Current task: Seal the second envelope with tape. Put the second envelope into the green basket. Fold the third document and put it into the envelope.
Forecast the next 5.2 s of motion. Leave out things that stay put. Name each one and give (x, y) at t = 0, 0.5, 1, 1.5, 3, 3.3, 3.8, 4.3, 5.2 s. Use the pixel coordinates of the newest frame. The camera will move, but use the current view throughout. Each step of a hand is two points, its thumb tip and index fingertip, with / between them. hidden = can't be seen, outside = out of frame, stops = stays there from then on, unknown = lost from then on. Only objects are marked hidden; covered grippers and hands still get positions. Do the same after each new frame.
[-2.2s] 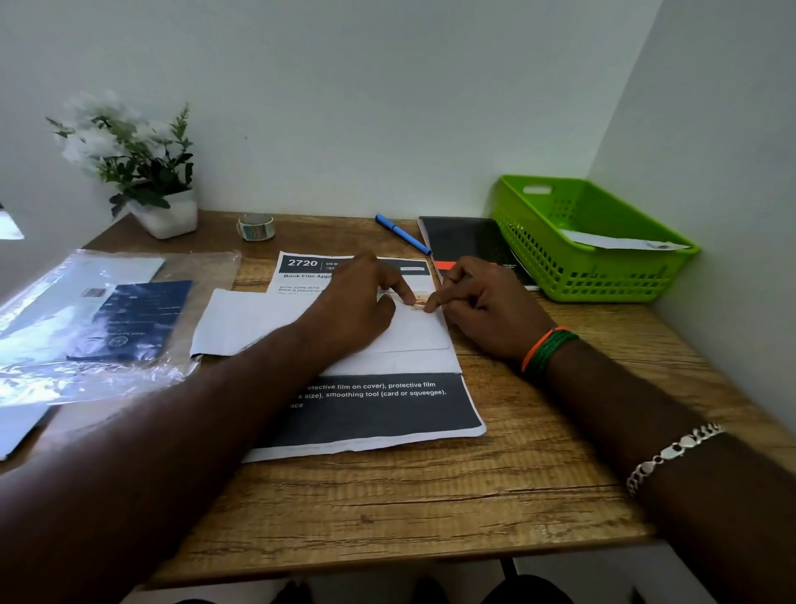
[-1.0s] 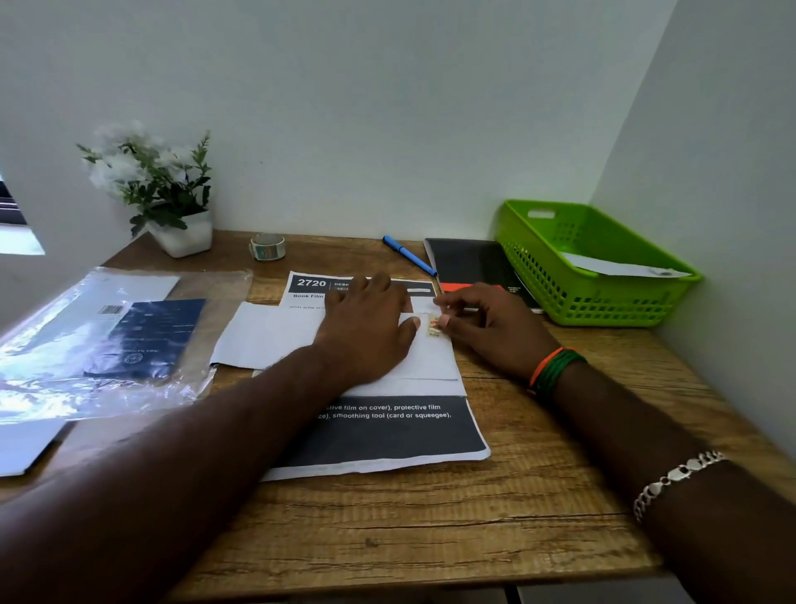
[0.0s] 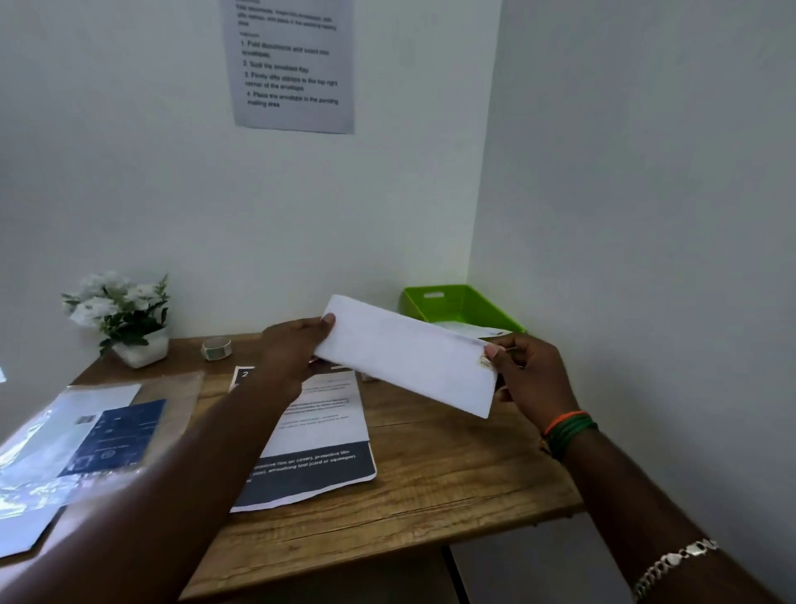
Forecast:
white envelope with stamp: (408, 355) (477, 326) (469, 328) stops
printed paper document: (308, 426) (308, 426) (308, 426) (308, 426) (274, 423) (274, 423) (277, 424) (275, 425) (282, 423)
left hand: (333, 318)/(330, 326) (450, 353)/(434, 336) (442, 362)/(431, 340) (281, 374)/(271, 352) (286, 395)/(276, 387) (285, 394)/(286, 380) (295, 391)/(291, 375) (301, 392)/(294, 377) (290, 392)/(272, 378)
right hand: (494, 349)/(490, 352) (528, 337)/(515, 339) (519, 332)/(516, 336) (376, 375)/(374, 369) (331, 392)/(326, 388) (308, 400)/(306, 380) (304, 389)/(302, 380) (301, 386)/(298, 375) (326, 374)/(336, 370)

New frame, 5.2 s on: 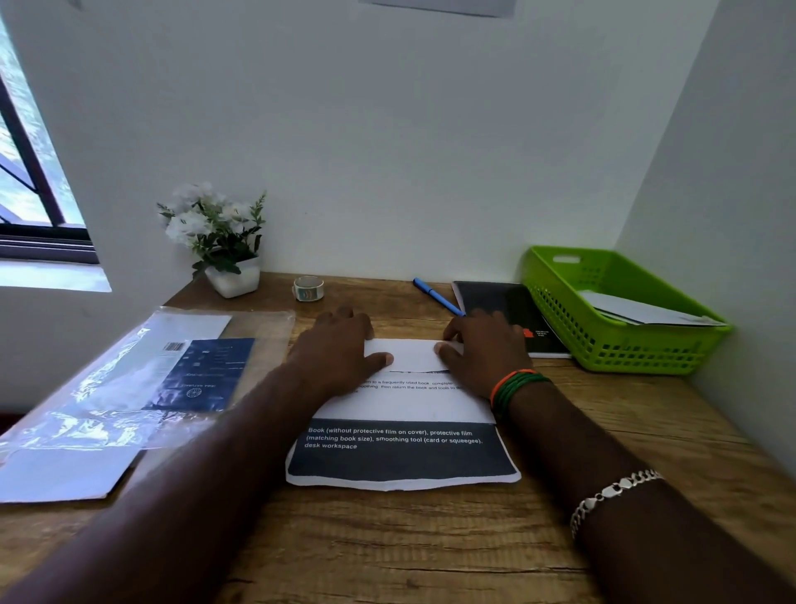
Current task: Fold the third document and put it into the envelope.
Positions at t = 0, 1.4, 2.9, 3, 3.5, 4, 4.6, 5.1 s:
printed paper document: (403, 406) (407, 384) (393, 377) stops
left hand: (391, 356)/(370, 334) (350, 296)/(345, 307) (388, 363)/(370, 347) (387, 361)/(375, 345) (392, 351)/(392, 338) (401, 358)/(393, 333) (389, 355)/(379, 335) (390, 356)/(383, 335)
right hand: (435, 341)/(445, 338) (455, 309)/(458, 304) (414, 364)/(419, 346) (407, 363)/(408, 344) (408, 354)/(406, 341) (407, 352)/(405, 338) (447, 335)/(450, 331) (419, 350)/(426, 336)

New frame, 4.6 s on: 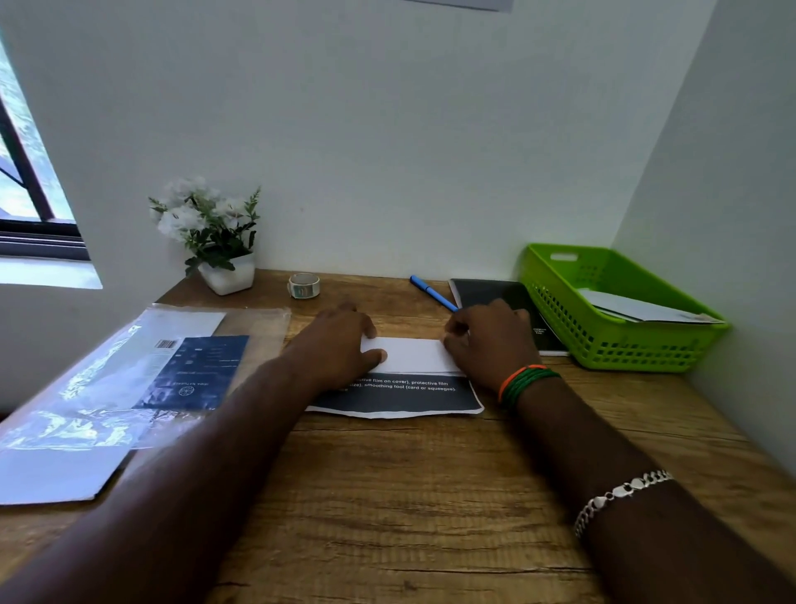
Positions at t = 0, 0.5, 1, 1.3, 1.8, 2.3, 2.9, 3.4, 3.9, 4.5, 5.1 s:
printed paper document: (393, 376) (395, 376) (394, 375) (394, 375) (395, 354) (397, 347) (397, 341) (391, 348) (393, 350) (391, 350) (385, 349)
left hand: (386, 354)/(376, 333) (387, 354)/(380, 333) (387, 355)/(380, 332) (389, 356)/(389, 329) (377, 301)/(376, 307) (362, 302)/(351, 299) (377, 313)/(370, 314) (379, 328)/(367, 323) (384, 366)/(371, 345) (408, 366)/(403, 332) (357, 338)/(342, 332)
right hand: (444, 333)/(447, 329) (417, 348)/(423, 335) (416, 348)/(419, 332) (418, 339)/(419, 327) (430, 314)/(433, 314) (438, 314)/(441, 314) (435, 318)/(432, 313) (450, 329)/(445, 327) (437, 360)/(430, 358) (398, 359)/(399, 338) (398, 357)/(401, 333)

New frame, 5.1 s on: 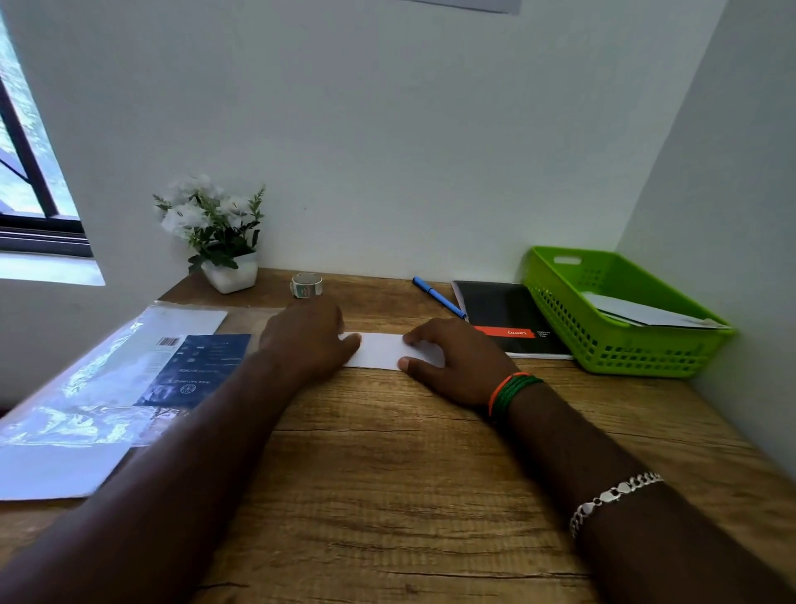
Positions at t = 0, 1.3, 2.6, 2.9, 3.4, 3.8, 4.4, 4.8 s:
printed paper document: (388, 350) (396, 359) (404, 334) (399, 336) (395, 355) (384, 359) (289, 428) (289, 428)
left hand: (360, 338)/(345, 332) (391, 351)/(381, 332) (340, 289)/(339, 300) (332, 294)/(335, 296) (351, 328)/(353, 318) (361, 351)/(359, 338) (57, 404)/(92, 407) (16, 376)/(100, 398)
right hand: (401, 358)/(404, 334) (427, 339)/(430, 334) (451, 309)/(452, 308) (461, 312)/(459, 309) (449, 341)/(443, 336) (438, 349)/(437, 342) (242, 434)/(232, 418) outside/(62, 512)

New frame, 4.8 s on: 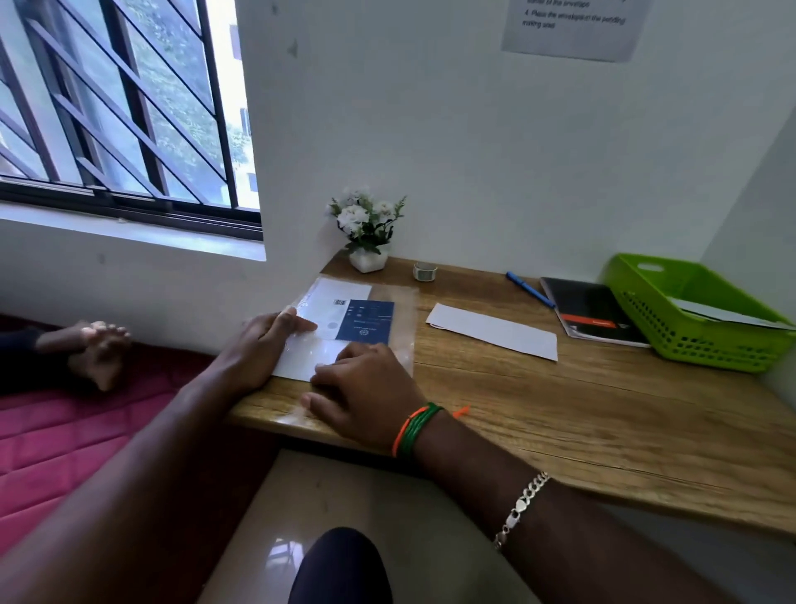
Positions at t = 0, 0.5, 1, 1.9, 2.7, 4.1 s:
printed paper document: (493, 331) (493, 331) (493, 331) (493, 331) (493, 331) (595, 266)
plain white envelope: (318, 330) (302, 385) (410, 276) (432, 314) (437, 312) (410, 292)
left hand: (291, 307)/(316, 330) (286, 296)/(316, 328) (369, 233)/(367, 205) (490, 332)/(493, 274) (516, 336)/(502, 272) (474, 320)/(463, 259)
right hand: (305, 395)/(318, 386) (304, 442)/(306, 411) (490, 225)/(498, 201) (531, 295)/(525, 291) (526, 318)/(521, 289) (599, 292)/(602, 290)

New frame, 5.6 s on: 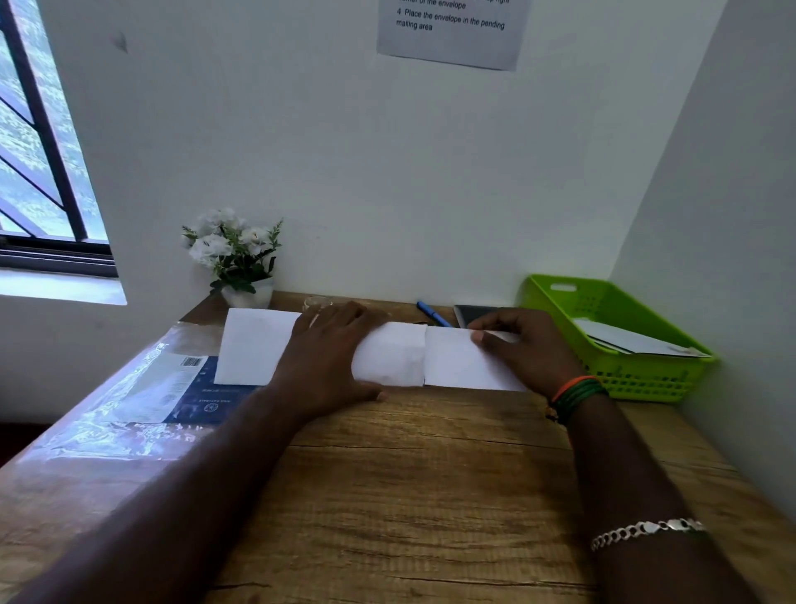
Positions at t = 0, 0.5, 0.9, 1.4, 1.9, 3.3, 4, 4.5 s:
printed paper document: (458, 357) (446, 352) (430, 346) (425, 340) hidden hidden hidden hidden
plain white envelope: (323, 350) (323, 350) (323, 349) (321, 345) (322, 345) (323, 340) (414, 296) (411, 306)
left hand: (389, 393)/(386, 315) (393, 392)/(385, 311) (392, 387)/(381, 307) (391, 383)/(377, 303) (393, 382)/(379, 301) (397, 371)/(382, 317) (422, 322)/(405, 298) (375, 297)/(381, 301)
right hand: (475, 335)/(470, 330) (461, 328)/(459, 322) (443, 337)/(441, 333) (440, 336)/(440, 334) (438, 336)/(435, 335) (428, 326)/(429, 328) (481, 291)/(494, 296) (385, 344)/(409, 314)

